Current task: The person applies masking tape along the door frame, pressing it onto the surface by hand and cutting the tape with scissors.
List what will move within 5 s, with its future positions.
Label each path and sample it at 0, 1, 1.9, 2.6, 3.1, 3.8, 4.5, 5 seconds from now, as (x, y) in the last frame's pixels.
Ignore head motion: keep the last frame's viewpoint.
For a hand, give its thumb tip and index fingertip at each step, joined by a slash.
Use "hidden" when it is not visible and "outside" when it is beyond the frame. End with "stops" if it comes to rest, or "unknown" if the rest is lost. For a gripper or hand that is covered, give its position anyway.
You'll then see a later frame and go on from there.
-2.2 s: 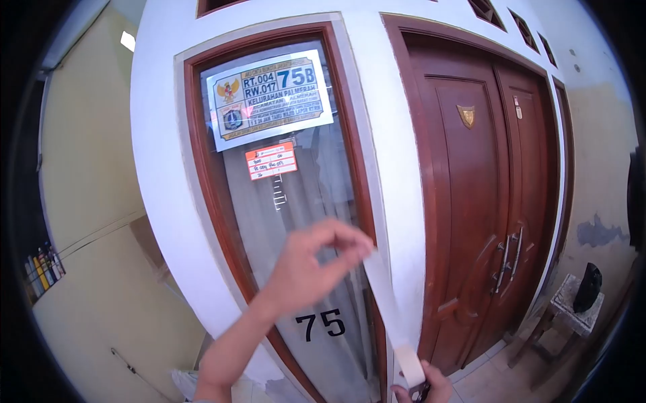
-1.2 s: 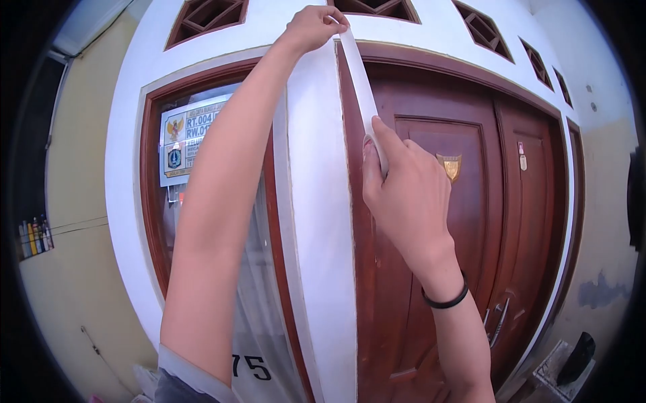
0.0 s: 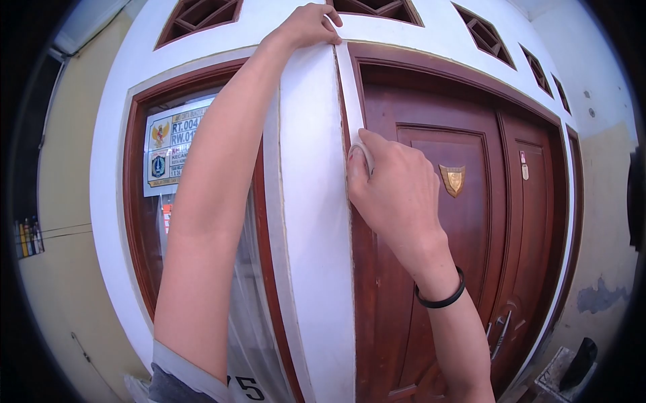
masking tape roll: (362, 158) (362, 157) (362, 160) (354, 159) (359, 161) (355, 163) (358, 188) (362, 192)
scissors: hidden hidden hidden hidden hidden hidden (458, 243) (459, 225)
left hand: (338, 40)/(338, 28) (336, 41)/(336, 28) (334, 41)/(335, 28) (315, 31)/(308, 21) (314, 40)/(340, 36) (318, 44)/(344, 40) (316, 52)/(344, 48) (318, 50)/(346, 50)

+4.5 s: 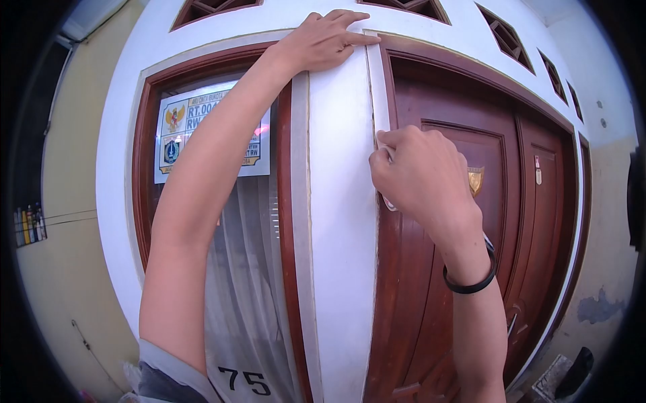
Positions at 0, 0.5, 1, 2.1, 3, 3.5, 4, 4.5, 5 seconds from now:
masking tape roll: (392, 183) (395, 188) (396, 187) (399, 187) (401, 187) (401, 184) (401, 184) (401, 189) (403, 194)
scissors: (488, 244) (489, 227) (492, 222) (500, 216) (504, 215) (506, 211) (506, 207) (491, 204) (485, 201)
left hand: (346, 41)/(375, 39) (349, 40)/(376, 42) (335, 55)/(373, 47) unknown
right hand: (394, 158)/(398, 166) (394, 157)/(400, 166) (394, 158)/(401, 169) (394, 157)/(396, 164) (389, 154)/(391, 154) (392, 160)/(387, 149) (398, 167)/(390, 160) (400, 169)/(391, 164) (408, 176)/(401, 175)

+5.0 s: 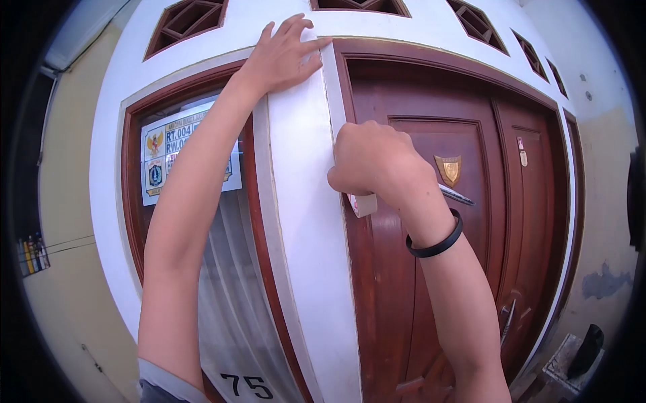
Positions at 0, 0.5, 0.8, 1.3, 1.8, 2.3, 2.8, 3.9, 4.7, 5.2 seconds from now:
masking tape roll: (360, 194) (359, 206) (357, 188) (358, 248) (361, 305) (361, 290) (362, 286) (360, 283) (361, 278) (363, 291)
scissors: (447, 192) (424, 225) (408, 245) (380, 277) (416, 362) (425, 350) (427, 348) (426, 344) (418, 343) (415, 345)
left hand: (312, 54)/(326, 35) (318, 168)/(351, 131) unknown
right hand: (361, 177)/(358, 176) (345, 182)/(354, 159) (353, 215)/(381, 168) (357, 261)/(382, 215) (370, 311)/(367, 267) (367, 304)/(362, 270) (369, 300)/(365, 270) (365, 299)/(364, 270) (361, 298)/(366, 267) (359, 289)/(366, 271)

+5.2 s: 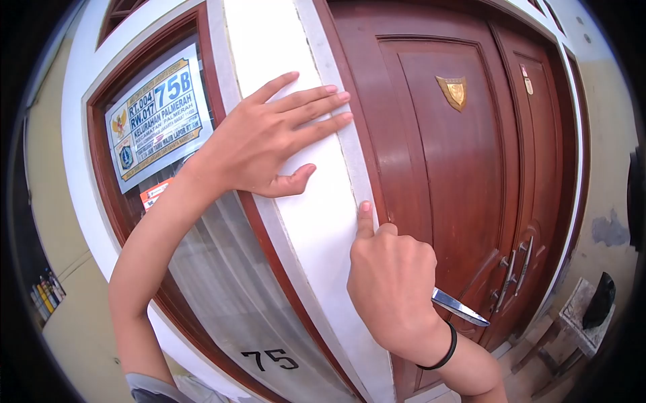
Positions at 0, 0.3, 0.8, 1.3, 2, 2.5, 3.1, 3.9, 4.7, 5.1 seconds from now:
masking tape roll: (377, 240) (379, 250) (383, 266) (396, 334) (395, 324) (394, 322) (393, 321) (392, 318) (397, 339) (406, 372)
scissors: (446, 301) (449, 297) (443, 337) (400, 370) hidden hidden hidden (438, 388) (428, 401) outside
left hand: (296, 164)/(348, 114) (313, 175)/(348, 122) (331, 251)/(376, 204) (331, 246)/(367, 201) (331, 254)/(375, 230) (326, 248)/(371, 224) (321, 245)/(365, 221) (327, 248)/(372, 223) (353, 329)/(389, 299) (353, 323)/(391, 302)
right hand: (372, 238)/(377, 215) (382, 250)/(376, 207) (379, 293)/(405, 241) (385, 352)/(398, 324) (390, 341)/(388, 304) (390, 338)/(387, 304) (390, 332)/(388, 306) (389, 331)/(388, 305) (396, 357)/(417, 329) (399, 381)/(399, 363)

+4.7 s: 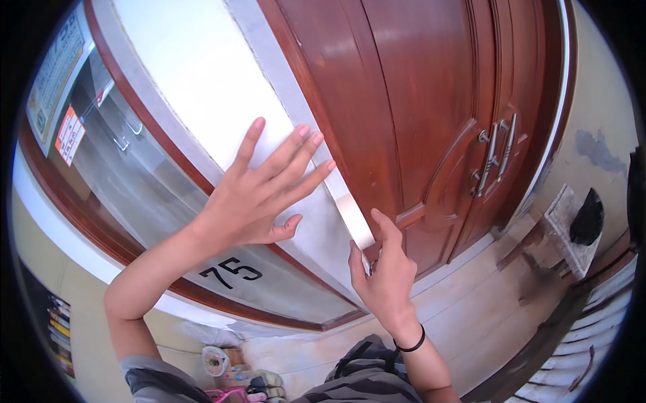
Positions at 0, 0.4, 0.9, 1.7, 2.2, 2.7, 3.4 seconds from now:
masking tape roll: (355, 224) (382, 269) (374, 252) (371, 246) (371, 245) (362, 255) (377, 284)
left hand: (293, 215)/(331, 165) (291, 207)/(333, 169) (285, 207)/(321, 167) (279, 206)/(320, 171) (278, 207)/(320, 174) (336, 269)/(352, 228) (340, 272)/(361, 232)
right hand: (359, 250)/(380, 208) (374, 281)/(368, 257) (365, 263)/(359, 240) (361, 258)/(355, 235) (362, 260)/(356, 236) (367, 272)/(362, 237) (373, 302)/(391, 281)

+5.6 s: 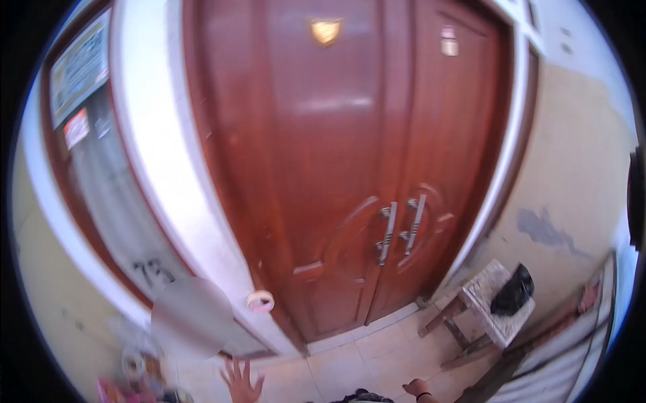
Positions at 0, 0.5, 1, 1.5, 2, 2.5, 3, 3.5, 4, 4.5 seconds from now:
masking tape roll: (259, 301) (259, 301) (259, 301) (259, 301) (259, 301) (263, 303) (268, 320) (261, 315) (264, 325) (264, 325)
scissors: hidden hidden hidden hidden (313, 377) (270, 329) (266, 333) (260, 339) stops

